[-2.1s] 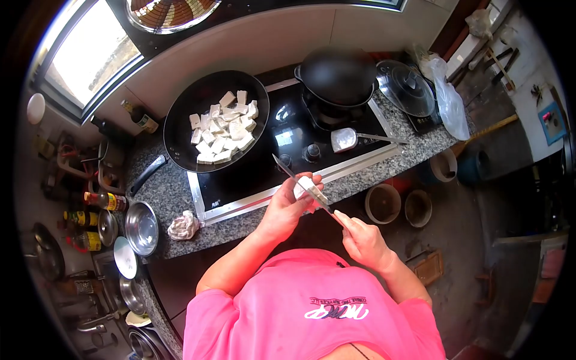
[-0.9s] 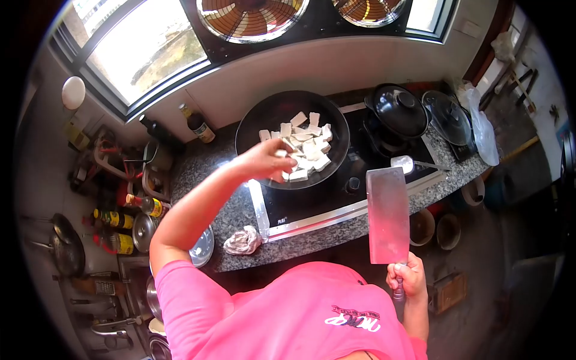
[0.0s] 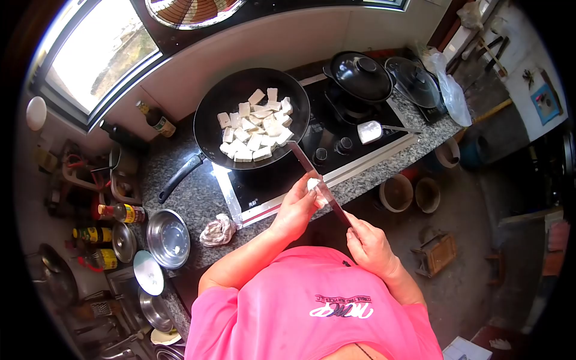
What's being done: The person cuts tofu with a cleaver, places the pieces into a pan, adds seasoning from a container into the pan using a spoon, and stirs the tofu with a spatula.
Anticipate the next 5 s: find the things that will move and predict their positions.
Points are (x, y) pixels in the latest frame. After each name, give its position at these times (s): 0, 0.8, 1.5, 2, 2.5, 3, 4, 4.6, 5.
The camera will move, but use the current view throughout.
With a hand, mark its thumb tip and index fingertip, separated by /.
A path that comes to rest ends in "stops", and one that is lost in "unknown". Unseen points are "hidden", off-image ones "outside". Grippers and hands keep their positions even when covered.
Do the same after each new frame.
steel cleaver: (319, 183) (342, 189) (367, 190) (370, 213) (352, 217) (343, 211) (306, 229) (299, 231) (288, 225)
white tofu piece: (316, 190) (333, 196) (279, 167) (230, 106) (240, 93) (235, 98) stops
left hand: (316, 190)/(313, 172) (334, 195)/(337, 178) (281, 171)/(288, 160) (224, 85)/(222, 83) (237, 85)/(242, 81) (129, 142)/(127, 128) (177, 249)/(175, 249) (198, 134)/(196, 130) (209, 266)/(214, 266)
right hand: (351, 235)/(346, 212) (368, 237)/(363, 217) (383, 236)/(377, 230) (376, 259)/(373, 253) (355, 267)/(351, 261) (357, 251)/(354, 248) (348, 252)/(340, 252) (335, 262)/(331, 263) (321, 254)/(316, 254)

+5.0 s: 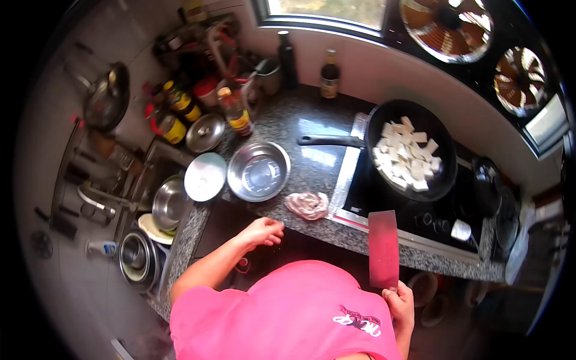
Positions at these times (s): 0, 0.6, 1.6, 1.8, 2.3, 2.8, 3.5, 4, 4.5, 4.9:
steel cleaver: (383, 251) (369, 232) outside outside outside outside outside hidden hidden hidden
shallow steel bowl: (258, 170) (261, 187) outside outside outside hidden hidden hidden hidden hidden
left hand: (282, 225)/(280, 227) (261, 208)/(266, 204) outside outside outside unknown
right hand: (386, 291)/(383, 288) (394, 267)/(388, 265) outside outside outside outside outside unknown

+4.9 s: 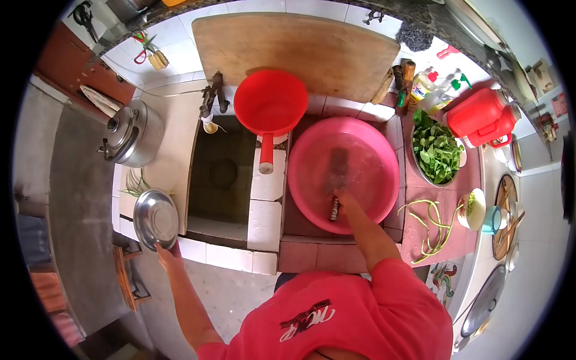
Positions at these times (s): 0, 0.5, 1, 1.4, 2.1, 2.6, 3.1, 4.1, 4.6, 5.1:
steel cleaver: (337, 173) (369, 156) (364, 198) (434, 288) hidden hidden hidden hidden hidden hidden
left hand: (154, 242)/(161, 238) (167, 245)/(176, 245) (301, 247)/(300, 246) (336, 253)/(336, 254) (364, 278)/(368, 269) (289, 323)/(287, 317) outside outside outside (333, 351)/(332, 345)
right hand: (335, 190)/(335, 190) (372, 183)/(369, 181) (366, 244)/(377, 223) (407, 305)/(409, 306) (400, 249)/(403, 247) (407, 258)/(412, 256) (283, 335)/(283, 327) outside outside outside

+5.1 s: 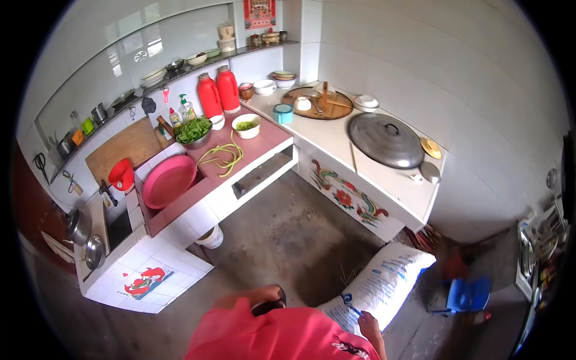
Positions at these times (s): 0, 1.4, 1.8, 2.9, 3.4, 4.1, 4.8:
teal seasoning container with lid: (283, 113) (283, 113) (291, 113) outside outside hidden hidden
left hand: (280, 300)/(276, 297) (284, 116)/(284, 124) (284, 118)/(285, 123) (325, 346)/(341, 348) outside unknown
right hand: (360, 318)/(362, 312) (333, 170)/(334, 170) (325, 211)/(328, 212) outside outside unknown

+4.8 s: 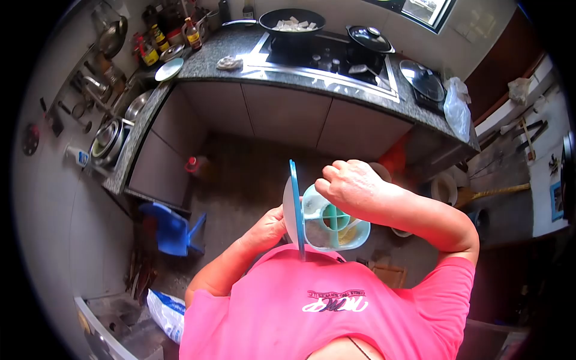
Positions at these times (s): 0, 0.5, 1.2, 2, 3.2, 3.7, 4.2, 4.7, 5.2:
teal seasoning container with lid: (333, 218) (310, 88) (302, 40) (259, 28) (270, 24) (252, 24) (248, 21) (248, 15) (242, 22)
small white plastic spoon: hidden hidden hidden (255, 19) (271, 10) (293, 1) outside (310, 0) outside
left hand: (299, 222)/(307, 207) (284, 78)/(294, 82) (281, 37)/(286, 42) (242, 27)/(250, 31) (250, 23)/(257, 29) (231, 27)/(237, 29) (226, 25)/(234, 26) (229, 19)/(235, 19) (219, 28)/(225, 28)
right hand: (335, 196)/(333, 187) (307, 72)/(307, 70) (299, 21)/(297, 20) (261, 16)/(262, 19) (277, 7)/(277, 10) outside/(301, 0) outside/(315, 0) outside/(318, 1) outside

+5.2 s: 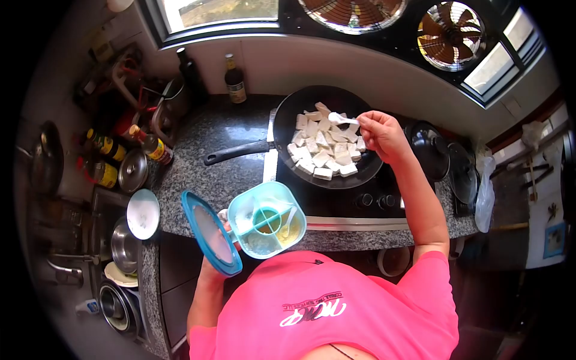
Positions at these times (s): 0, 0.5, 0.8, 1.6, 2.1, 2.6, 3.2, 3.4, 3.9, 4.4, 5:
teal seasoning container with lid: (266, 220) (249, 221) (249, 220) (245, 221) (243, 221) (195, 222) (195, 153) stops
small white plastic spoon: (341, 119) (336, 133) (342, 137) (347, 137) (252, 195) hidden hidden hidden hidden hidden hidden
metal spatula: (416, 201) (416, 201) (416, 201) (416, 201) (416, 201) (416, 201) (416, 201) (416, 201) (419, 203) (430, 197) (260, 206)
left hand: (221, 236)/(231, 225) (206, 236)/(217, 222) (208, 236)/(218, 223) (203, 234)/(211, 224) (202, 234)/(216, 215) (170, 239)/(180, 237) (184, 169)/(183, 170) (183, 196)/(178, 193) (228, 235)/(218, 228) (356, 246)/(355, 235) (302, 203)/(330, 204)
right hand: (361, 116)/(359, 121) (354, 130)/(353, 134) (362, 135)/(360, 139) (362, 135)/(361, 139) (274, 187)/(272, 189) (283, 210)/(285, 208) (361, 237)/(364, 243) (390, 227)/(389, 229) (436, 213)/(438, 208) (427, 232)/(428, 217) (342, 263)/(335, 241)

